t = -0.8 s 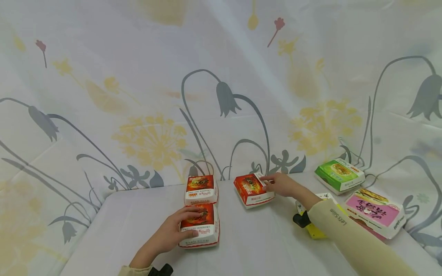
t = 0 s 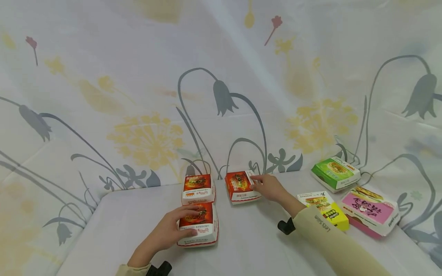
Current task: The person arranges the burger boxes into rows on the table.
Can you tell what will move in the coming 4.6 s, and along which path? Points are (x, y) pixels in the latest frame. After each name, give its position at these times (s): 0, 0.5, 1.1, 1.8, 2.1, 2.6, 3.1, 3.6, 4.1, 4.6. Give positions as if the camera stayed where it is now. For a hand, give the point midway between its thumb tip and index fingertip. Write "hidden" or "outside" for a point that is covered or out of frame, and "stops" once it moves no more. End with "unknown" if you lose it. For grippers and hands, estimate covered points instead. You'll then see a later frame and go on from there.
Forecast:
left hand: (202, 221) (205, 203) (219, 180) (238, 189) (236, 188) (235, 188) (235, 187) (238, 186) (241, 192) (239, 191)

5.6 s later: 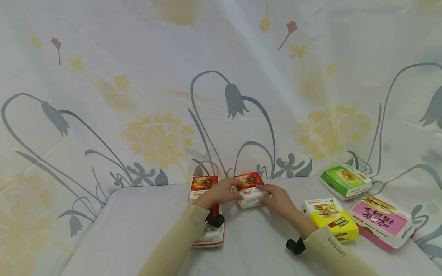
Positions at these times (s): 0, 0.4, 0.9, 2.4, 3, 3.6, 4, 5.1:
right hand: (260, 193) (259, 193) (259, 189) (261, 191) (266, 187) (283, 192) (303, 195) (331, 203)

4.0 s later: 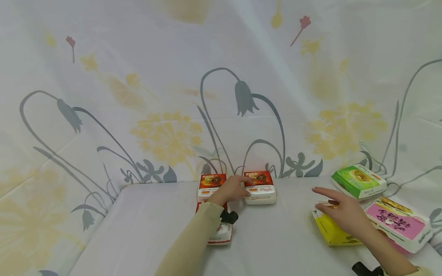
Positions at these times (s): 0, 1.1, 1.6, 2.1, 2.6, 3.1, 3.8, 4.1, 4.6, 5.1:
yellow burger box: (342, 222) (341, 222) (336, 225) (322, 227) (305, 227) (292, 228) (277, 228) (273, 228) stops
left hand: (254, 189) (254, 190) (255, 190) (255, 189) (254, 189) (255, 190) (254, 189) (255, 189) (254, 185) (254, 201)
right hand: (313, 195) (343, 204) (337, 208) (323, 211) (308, 210) (296, 213) (281, 213) (278, 212) stops

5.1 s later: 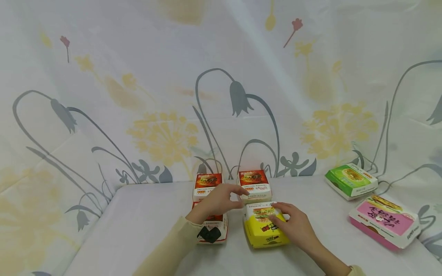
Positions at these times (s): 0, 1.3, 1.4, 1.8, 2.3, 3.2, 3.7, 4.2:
left hand: (249, 199) (256, 228) (256, 228) (253, 227) (252, 223) (257, 226) stops
right hand: (271, 210) (268, 208) (270, 207) (272, 206) (272, 212) (278, 220) (278, 209) (271, 208)

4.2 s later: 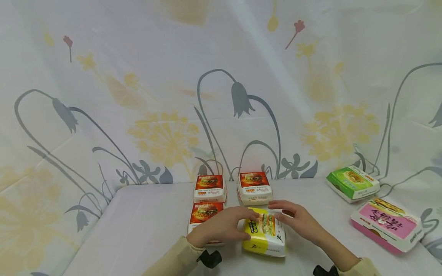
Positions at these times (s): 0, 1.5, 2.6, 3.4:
right hand: (272, 210) (277, 223) (272, 225) (271, 226)

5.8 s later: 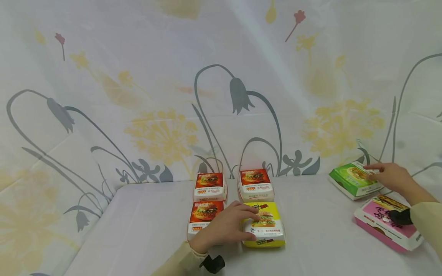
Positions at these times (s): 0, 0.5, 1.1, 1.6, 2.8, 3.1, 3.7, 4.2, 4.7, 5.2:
green burger box: (353, 181) (351, 182) (326, 188) (310, 192) (297, 187) stops
left hand: (261, 228) (261, 229) (261, 229) (261, 229) (280, 190) (290, 186) (299, 191) stops

